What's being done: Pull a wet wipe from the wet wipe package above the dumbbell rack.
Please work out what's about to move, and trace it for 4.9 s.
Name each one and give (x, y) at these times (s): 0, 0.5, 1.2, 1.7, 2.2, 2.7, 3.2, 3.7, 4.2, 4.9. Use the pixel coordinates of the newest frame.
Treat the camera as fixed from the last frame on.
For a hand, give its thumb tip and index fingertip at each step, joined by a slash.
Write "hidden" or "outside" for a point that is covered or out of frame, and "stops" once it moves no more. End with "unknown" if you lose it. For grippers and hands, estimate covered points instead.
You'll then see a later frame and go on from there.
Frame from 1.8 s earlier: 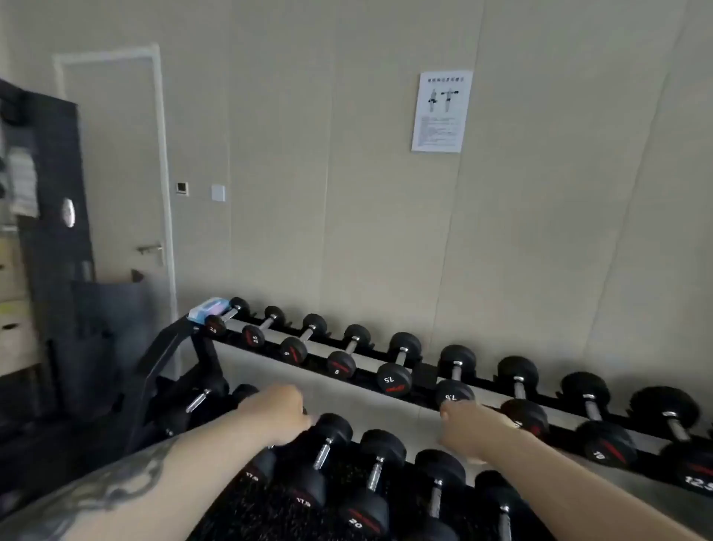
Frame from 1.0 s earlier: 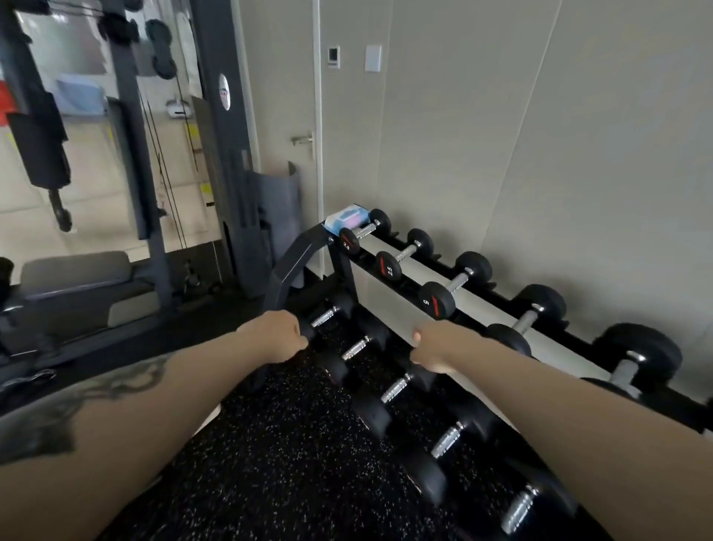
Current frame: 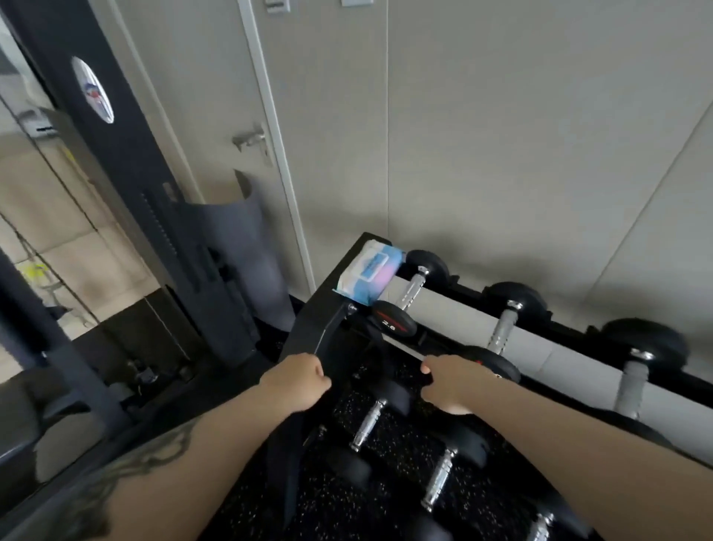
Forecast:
blue and white wet wipe package: (370, 273) (370, 273) (373, 265) (365, 265) (367, 269) (368, 263) (366, 265) (367, 260) (370, 254) (368, 246)
white wet wipe: hidden hidden hidden hidden hidden hidden hidden (366, 243) (371, 176) (394, 221)
left hand: (326, 376)/(321, 384) (344, 282)/(342, 284) (381, 263)/(373, 253) (342, 244)/(350, 236) (358, 283)/(363, 249) (362, 278)/(364, 246) (361, 283)/(364, 249) (366, 278)/(364, 239) (367, 273)/(364, 236) (382, 270)/(388, 245)
right hand: (424, 385)/(423, 367) (401, 294)/(403, 293) (381, 285)/(381, 259) (384, 268)/(384, 262) (372, 255)/(375, 255) (358, 266)/(362, 267) (376, 262)/(376, 266) (373, 233)/(373, 240) (390, 151)/(388, 153) (417, 199)/(411, 198)

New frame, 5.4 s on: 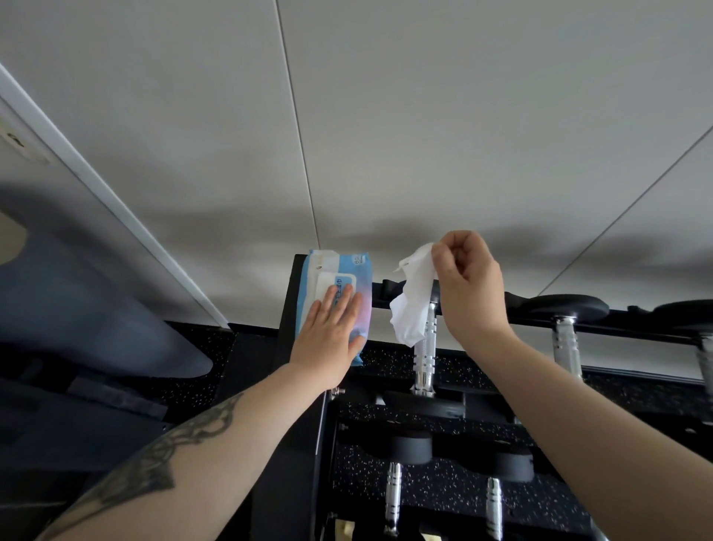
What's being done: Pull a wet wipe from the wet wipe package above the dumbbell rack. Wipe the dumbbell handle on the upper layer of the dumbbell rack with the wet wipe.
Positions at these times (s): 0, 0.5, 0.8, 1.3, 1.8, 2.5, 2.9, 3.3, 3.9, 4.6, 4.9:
blue and white wet wipe package: (335, 303) (338, 308) (338, 317) (329, 299) (325, 284) (324, 292) (326, 301) stops
white wet wipe: (413, 294) (423, 308) (437, 313) (446, 324) (416, 319) (415, 322) (430, 343) (420, 339) (434, 348) (443, 379) (434, 304)
left hand: (362, 328)/(356, 287) (352, 308)/(354, 274) (376, 333)/(370, 286) (359, 354)/(353, 275) (360, 338)/(339, 257) (348, 354)/(326, 277) (434, 358)/(442, 329) (410, 313)/(425, 316) (397, 318)/(401, 313) (412, 353)/(407, 348) (403, 304)/(411, 296)
right hand: (438, 242)/(436, 249) (457, 245)/(446, 251) (487, 241)/(470, 244) (486, 259)/(477, 266) (448, 257)/(438, 265) (447, 259)/(439, 264) (452, 262)/(437, 269) (443, 313)/(416, 330) (483, 315)/(471, 316) (468, 369)/(469, 369) (471, 309)/(462, 307)

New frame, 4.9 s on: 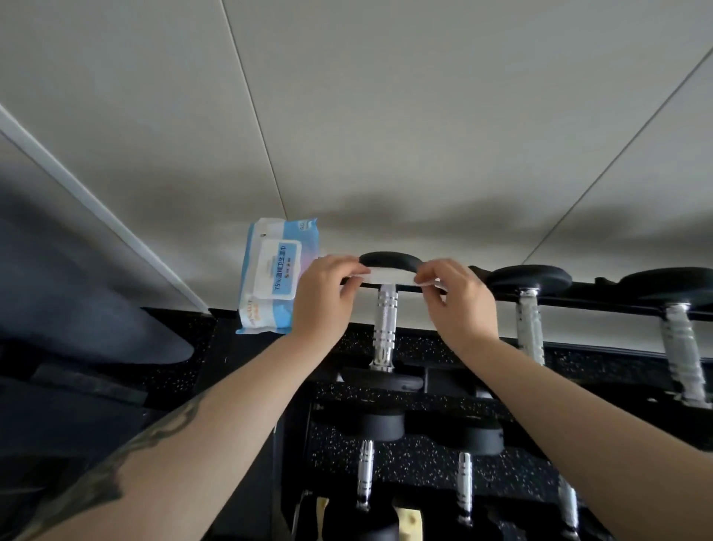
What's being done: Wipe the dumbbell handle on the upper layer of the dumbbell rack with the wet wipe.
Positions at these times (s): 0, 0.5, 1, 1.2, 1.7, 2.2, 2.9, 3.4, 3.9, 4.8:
blue and white wet wipe package: (277, 274) (277, 274) (277, 274) (280, 277) (283, 251) (282, 257) stops
white wet wipe: (390, 277) (385, 296) (371, 318) (377, 315) (376, 316) (374, 327) (375, 298) (368, 320) (373, 310) (378, 292)
left hand: (358, 277)/(367, 269) (372, 312)/(379, 285) (340, 309)/(338, 278) (308, 325)/(278, 268) (310, 293)/(282, 239) (306, 342)/(264, 296) (279, 351)/(252, 324) (278, 355)/(264, 329) (286, 361)/(277, 331) (286, 363)/(277, 330)
right hand: (427, 281)/(417, 279) (395, 306)/(386, 290) (381, 306)/(381, 297) (390, 310)/(390, 306) (391, 310)/(392, 306) (389, 323)/(388, 321) (390, 293)/(389, 292) (376, 315)/(376, 308) (383, 315)/(379, 304) (391, 288)/(387, 279)

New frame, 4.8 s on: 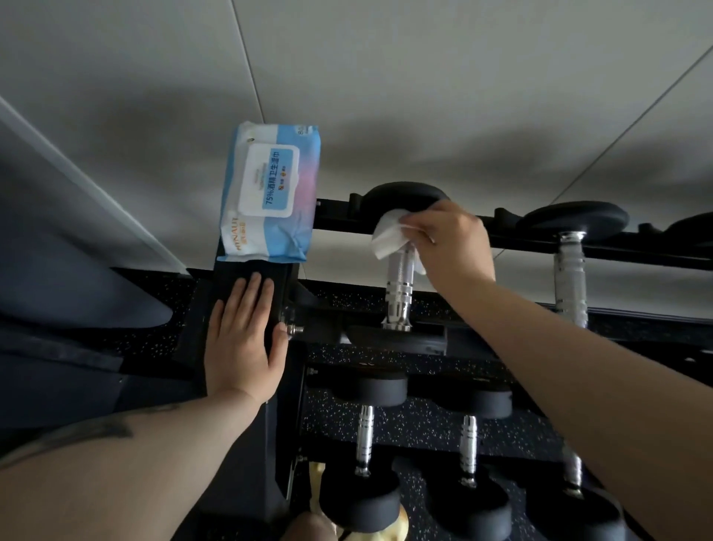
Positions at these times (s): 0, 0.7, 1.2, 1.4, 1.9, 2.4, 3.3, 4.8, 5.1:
white wet wipe: (392, 235) (391, 266) (385, 240) (418, 260) (400, 307) (401, 341) (383, 285) (381, 303) (398, 243)
right hand: (409, 230)/(403, 219) (411, 256)/(401, 257) (413, 234)/(402, 232) (413, 260)/(408, 260) (420, 311)/(413, 303) (421, 358)/(423, 348) (396, 291)/(391, 285) (388, 305)/(396, 294) (413, 252)/(413, 242)

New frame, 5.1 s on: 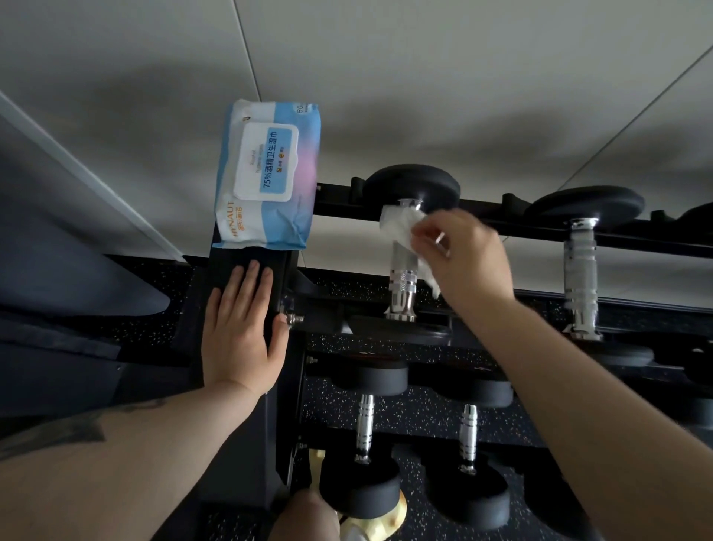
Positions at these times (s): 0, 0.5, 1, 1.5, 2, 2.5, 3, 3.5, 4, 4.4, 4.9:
white wet wipe: (402, 230) (380, 301) (389, 238) (384, 254) (384, 261) (389, 228) (389, 207) (409, 219) (389, 267) (417, 263) (392, 235)
right hand: (418, 239)/(418, 228) (392, 307)/(388, 305) (406, 243)/(398, 236) (406, 268)/(395, 253) (400, 272)/(391, 259) (401, 237)/(395, 229) (404, 212)/(394, 203) (418, 241)/(412, 223) (419, 250)/(402, 259) (415, 239)/(413, 228) (409, 255)/(368, 246)

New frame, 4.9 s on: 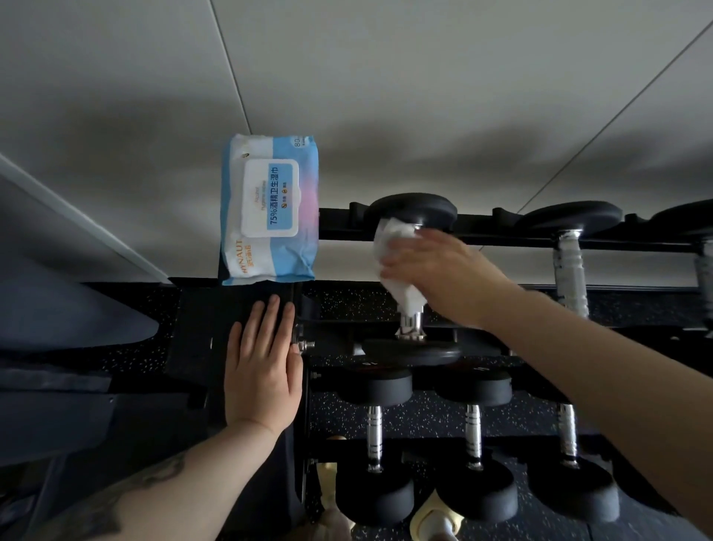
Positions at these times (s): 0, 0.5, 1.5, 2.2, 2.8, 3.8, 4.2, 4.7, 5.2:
white wet wipe: (397, 259) (395, 267) (586, 297) outside (588, 322) (567, 259) (587, 266) (570, 250) (579, 287)
left hand: (291, 344)/(285, 306) (291, 345)/(286, 306) (311, 361)/(298, 317) (508, 354)/(494, 312) (488, 356)/(492, 324) (486, 374)/(483, 329) (494, 364)/(491, 325) (485, 362)/(493, 322) (489, 359)/(494, 320)
right hand: (414, 277)/(374, 271) (425, 290)/(387, 293) (594, 292)/(596, 274) outside (580, 308)/(578, 304) (569, 253)/(564, 247) (593, 267)/(584, 244) (575, 289)/(555, 269) (596, 279)/(584, 259)

